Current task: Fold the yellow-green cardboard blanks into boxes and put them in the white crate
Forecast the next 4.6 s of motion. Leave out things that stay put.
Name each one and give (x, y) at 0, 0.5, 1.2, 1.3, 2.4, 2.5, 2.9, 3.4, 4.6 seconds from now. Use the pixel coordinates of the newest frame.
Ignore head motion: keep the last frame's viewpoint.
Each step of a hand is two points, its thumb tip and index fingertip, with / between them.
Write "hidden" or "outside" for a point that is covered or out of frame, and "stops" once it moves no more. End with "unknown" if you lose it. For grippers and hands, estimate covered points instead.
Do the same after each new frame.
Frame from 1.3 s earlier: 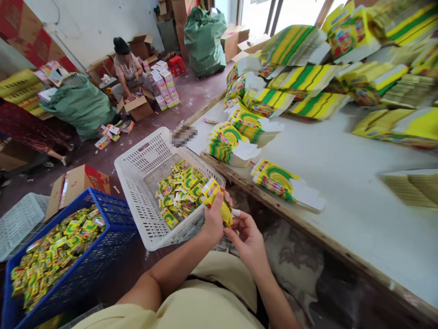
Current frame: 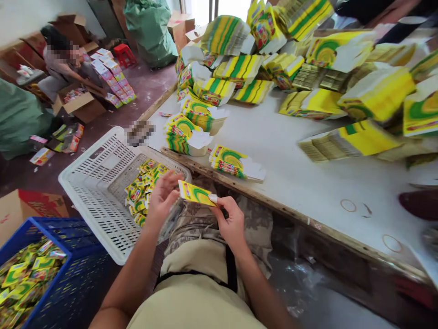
yellow-green cardboard box blank: (197, 194) (204, 201) (202, 207) (202, 207) hidden hidden hidden hidden hidden
yellow-green cardboard box blank: (235, 162) (235, 162) (235, 162) (235, 162) (235, 162) (233, 155) (203, 189) (195, 191) (211, 207)
left hand: (180, 191)/(178, 174) (202, 215)/(200, 194) (204, 221)/(202, 197) (204, 222)/(200, 198) (157, 191)/(148, 178) (184, 201)/(183, 193) (192, 195)/(209, 180) (179, 199)/(197, 186) (204, 223)/(210, 199)
right hand: (212, 205)/(208, 204) (211, 205)/(220, 189) (203, 210)/(202, 195) (207, 207)/(206, 191) (238, 168)/(240, 162) (237, 168)/(241, 162) (213, 202)/(222, 191) (201, 208)/(203, 199) unknown

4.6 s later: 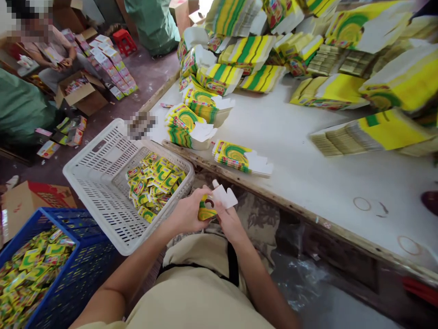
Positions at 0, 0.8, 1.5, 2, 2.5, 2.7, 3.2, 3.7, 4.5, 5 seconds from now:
yellow-green cardboard box blank: (214, 203) (204, 198) hidden hidden hidden hidden hidden hidden hidden hidden
yellow-green cardboard box blank: (241, 156) (241, 156) (235, 151) (216, 172) (187, 183) (194, 181) (196, 190) (211, 195) (200, 201) (201, 203)
left hand: (207, 219)/(213, 195) (201, 208)/(205, 189) (173, 197)/(168, 185) (214, 195)/(215, 177) unknown

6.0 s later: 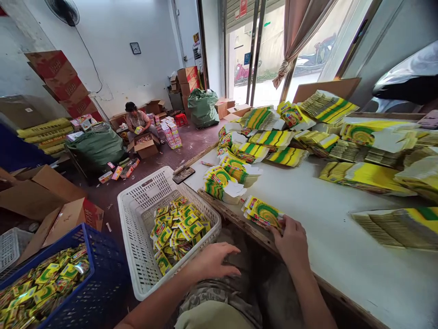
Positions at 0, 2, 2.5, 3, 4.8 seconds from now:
yellow-green cardboard box blank: (267, 214) (247, 265) (230, 258) (232, 253) hidden
yellow-green cardboard box blank: hidden (274, 219) (274, 219) (274, 219) (226, 230)
left hand: (242, 278)/(243, 254) (239, 293)/(243, 257) (233, 278)/(232, 247) (230, 270)/(233, 238) (218, 222)/(227, 222)
right hand: (272, 221)/(279, 217) (241, 261)/(240, 241) (233, 266)/(230, 246) (231, 259)/(232, 243) (228, 251)/(229, 235)

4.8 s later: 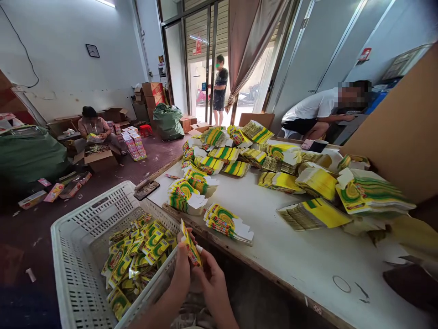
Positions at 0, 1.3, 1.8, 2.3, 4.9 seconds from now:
yellow-green cardboard box blank: (190, 245) (210, 243) (204, 247) (200, 253) (193, 292)
left hand: (182, 238)/(192, 235) (187, 223)/(152, 185) (175, 252)/(130, 200) (197, 286)/(202, 263) (140, 203)/(75, 179)
right hand: (193, 266)/(194, 248) (215, 266)/(214, 254) (210, 268)/(211, 256) (208, 276)/(207, 263) (207, 271)/(201, 256)

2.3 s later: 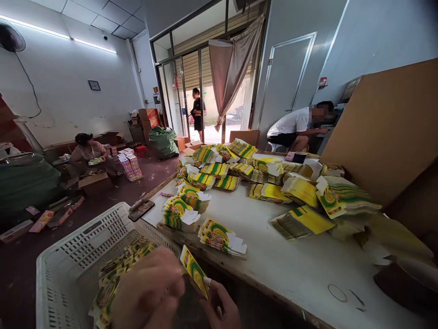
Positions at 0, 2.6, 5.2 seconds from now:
yellow-green cardboard box blank: (194, 271) (188, 318) (202, 286)
left hand: (182, 291)/(186, 268) (134, 219)/(84, 198) (200, 300)/(199, 274)
right hand: (202, 295)/(202, 283) (201, 291)/(196, 276) (204, 290)/(203, 265)

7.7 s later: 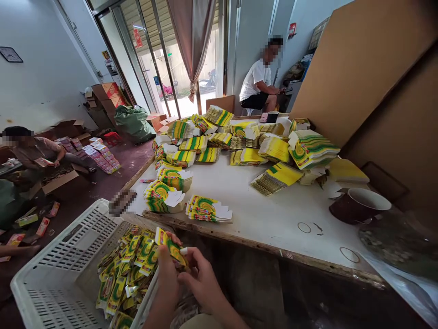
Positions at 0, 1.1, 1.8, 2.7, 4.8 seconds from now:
yellow-green cardboard box blank: (171, 248) (208, 265) (189, 262) (185, 263) hidden
yellow-green cardboard box blank: (209, 208) (209, 208) (209, 208) (209, 208) (190, 241)
left hand: (159, 243)/(176, 237) (208, 293)/(206, 255) (191, 278)/(188, 255) (186, 278)/(183, 254) unknown
right hand: (180, 269)/(182, 258) (201, 258)/(194, 244) (195, 271)/(188, 256) (191, 273)/(188, 243) (191, 260)/(193, 249)

